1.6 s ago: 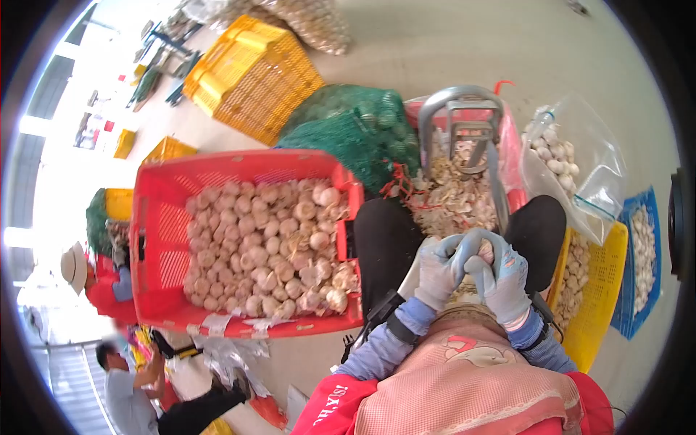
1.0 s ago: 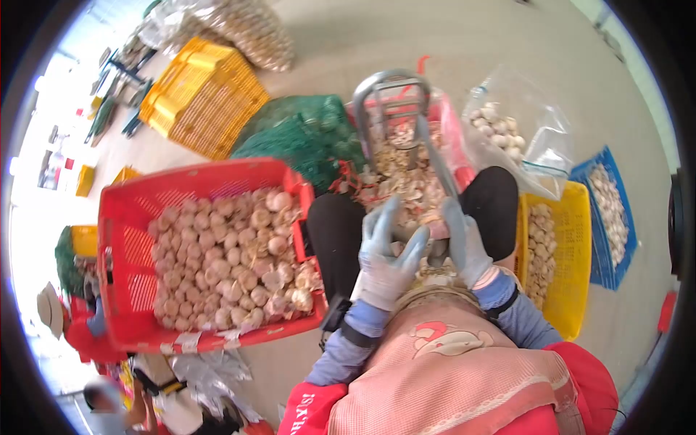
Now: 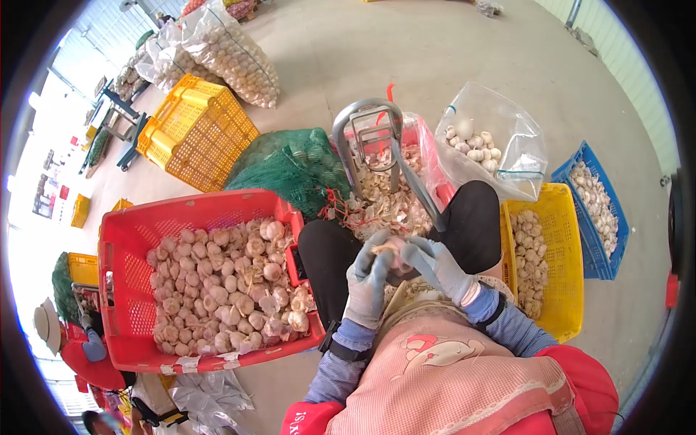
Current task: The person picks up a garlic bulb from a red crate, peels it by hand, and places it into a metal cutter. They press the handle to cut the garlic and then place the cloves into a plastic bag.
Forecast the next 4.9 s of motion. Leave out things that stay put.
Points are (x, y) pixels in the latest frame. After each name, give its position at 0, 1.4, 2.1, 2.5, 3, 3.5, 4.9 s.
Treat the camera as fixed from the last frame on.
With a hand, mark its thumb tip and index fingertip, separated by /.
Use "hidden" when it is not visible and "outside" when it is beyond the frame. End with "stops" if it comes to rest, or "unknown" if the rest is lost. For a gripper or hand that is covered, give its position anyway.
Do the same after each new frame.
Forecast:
garlic bulb: hidden hidden hidden (258, 237) (347, 215) (381, 187) (418, 220)
left hand: (387, 251)/(387, 235) (385, 259)/(394, 239) (213, 255)/(212, 250) (269, 242)/(254, 232) (368, 224)/(349, 199) (395, 194)/(376, 178) (373, 226)/(383, 241)
right hand: (404, 250)/(399, 253) (407, 269)/(407, 229) (468, 177)/(471, 157) (430, 201)/(432, 183) (429, 212)/(428, 219) (431, 213)/(428, 219) (429, 202)/(413, 216)

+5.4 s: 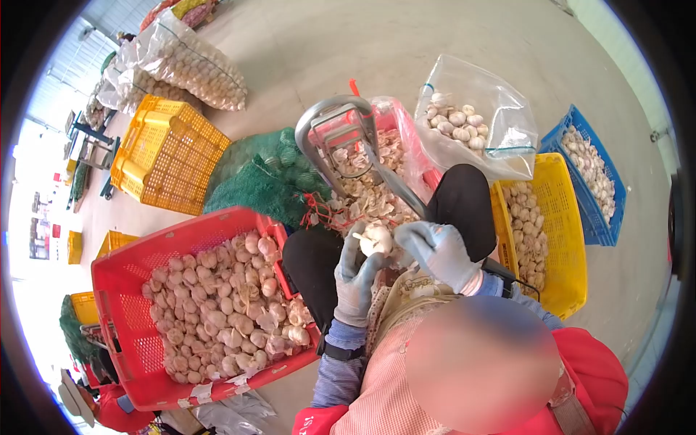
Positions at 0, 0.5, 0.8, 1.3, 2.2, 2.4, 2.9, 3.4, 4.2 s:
metal cutter lever handle: (398, 187) (398, 187) (398, 187) (398, 187) (399, 176) (396, 177) (393, 184) (393, 184) (398, 172)
garlic bulb: (375, 240) (408, 253) (518, 222) hidden hidden hidden hidden hidden hidden
garlic bulb: hidden hidden hidden (248, 250) (361, 213) (357, 198) (368, 228) (432, 242) hidden
left hand: (377, 255)/(362, 227) (414, 273)/(391, 240) (521, 287)/(526, 237) (254, 251)/(246, 248) (371, 219)/(346, 188) (365, 202)/(346, 181) (341, 221)/(366, 207) (356, 260)/(358, 241) (239, 255)/(242, 241)
right hand: (403, 235)/(403, 234) (423, 231)/(404, 258) (543, 231)/(514, 218) (477, 204)/(469, 186) (428, 230)/(423, 224) (422, 227)/(418, 226) (391, 251)/(388, 203) (422, 264)/(427, 224) (408, 213)/(413, 197)

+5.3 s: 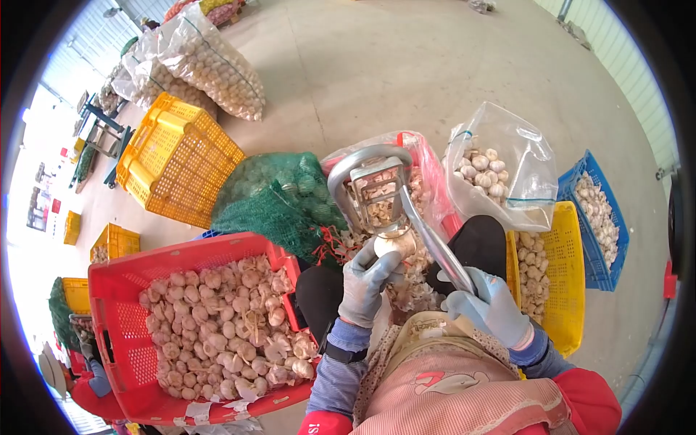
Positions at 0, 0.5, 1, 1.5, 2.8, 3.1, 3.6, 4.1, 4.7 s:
metal cutter lever handle: (432, 239) (423, 236) (431, 248) (431, 248) (416, 222) (425, 239) stops
garlic bulb: (391, 246) (389, 244) (433, 291) (416, 315) (404, 252) (412, 280) (424, 307) (431, 309) (433, 304)
left hand: (394, 256)/(394, 238) (382, 255)/(385, 233) (413, 310)/(403, 285) (428, 327)/(417, 295) (390, 263)/(391, 254) (397, 283)/(402, 278) (402, 298)/(408, 291) (435, 326)/(423, 292) (421, 316)/(415, 291)
right hand: (450, 296)/(448, 282) (428, 266)/(436, 241) (440, 282)/(426, 286) (427, 327)/(431, 310) (419, 251)/(425, 232) (431, 307)/(439, 266) (416, 327)/(418, 284) (450, 287)/(417, 296) (450, 287)/(430, 316)

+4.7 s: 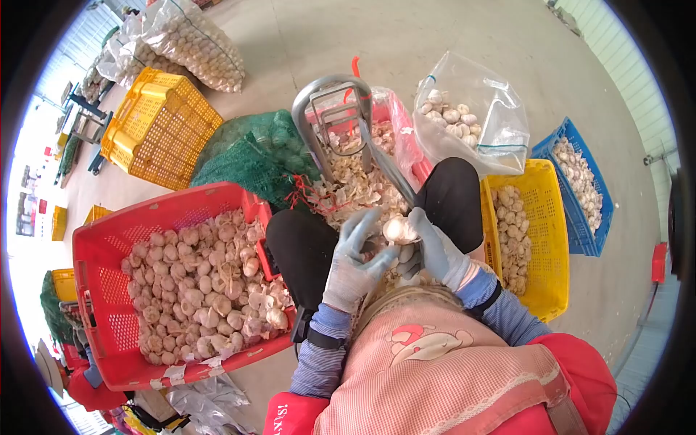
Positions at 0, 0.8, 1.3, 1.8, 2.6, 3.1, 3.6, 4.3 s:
garlic bulb: (400, 229) (389, 250) (401, 257) (395, 256) (432, 237) hidden hidden hidden
left hand: (389, 243)/(381, 216) (393, 270)/(382, 243) (383, 267)/(384, 250) (384, 252)/(390, 248) (373, 251)/(353, 223) (179, 274)/(182, 266) (223, 259)/(214, 246) (238, 246)/(244, 214)
right hand: (416, 209)/(399, 244) (400, 247)/(388, 238) (399, 272)/(389, 239) (396, 280)/(388, 232) (447, 206)/(406, 223) (488, 125)/(481, 111) (419, 183)/(416, 169) (385, 195)/(394, 180)

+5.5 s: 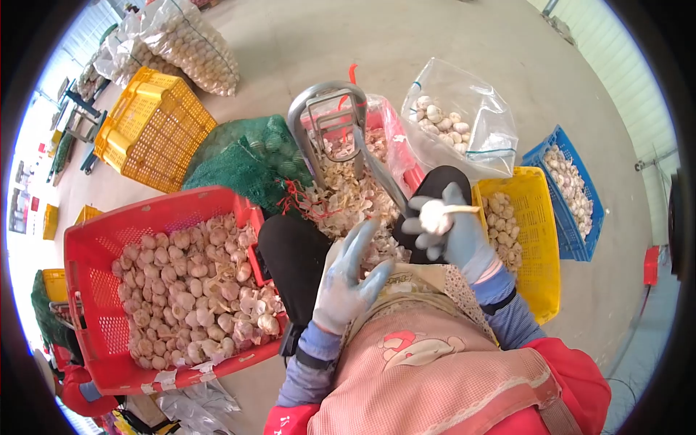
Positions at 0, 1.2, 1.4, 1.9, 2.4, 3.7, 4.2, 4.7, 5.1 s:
metal cutter lever handle: (383, 176) (377, 166) (382, 175) (382, 175) (382, 175) (385, 166) (383, 161) (371, 162) (378, 167)
garlic bulb: (436, 216) (351, 215) (380, 241) (381, 247) (439, 167) hidden hidden hidden hidden
garlic bulb: hidden hidden hidden hidden hidden (246, 216) (345, 186) (340, 214) (358, 217)
left hand: (385, 266)/(378, 233) (351, 226)/(347, 203) (385, 259)/(379, 221) (385, 261)/(374, 237) (324, 243)/(322, 229) (257, 220)/(244, 200) (348, 185)/(345, 181) (348, 235)/(332, 193) (359, 238)/(354, 205)
right hand: (451, 186)/(415, 206) (396, 211)/(397, 182) (395, 226)/(382, 224) (391, 236)/(379, 249) (454, 164)/(437, 163) (394, 209)/(389, 201) (414, 214)/(408, 200) (390, 215)/(396, 184) (367, 236)/(365, 199)

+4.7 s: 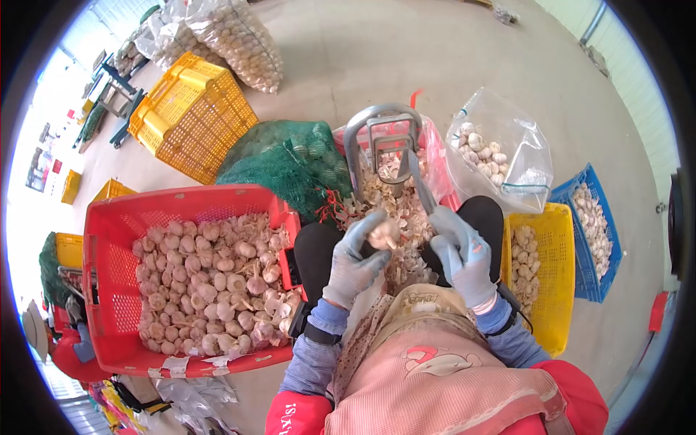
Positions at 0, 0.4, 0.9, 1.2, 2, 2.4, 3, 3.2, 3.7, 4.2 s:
garlic bulb: (383, 234) (402, 241) (390, 204) (392, 203) (502, 143) hidden hidden hidden hidden hidden
garlic bulb: hidden hidden hidden hidden hidden hidden (261, 233) (337, 220) (389, 199) (395, 196)
left hand: (388, 255)/(379, 212) (400, 260)/(398, 227) (394, 217)/(379, 190) (397, 212)/(384, 194) (501, 181)/(482, 146) (249, 238)/(248, 231) (265, 234)/(260, 217) (345, 235)/(332, 203) (401, 211)/(388, 190) (400, 202)/(400, 192)
right hand: (433, 242)/(442, 214) (408, 260)/(413, 225) (440, 232)/(433, 229) (440, 238)/(438, 229) (425, 225)/(430, 212) (424, 219)/(424, 206) (423, 220)/(423, 211) (424, 225)/(428, 219) (433, 235)/(431, 232) (436, 238)/(439, 224)

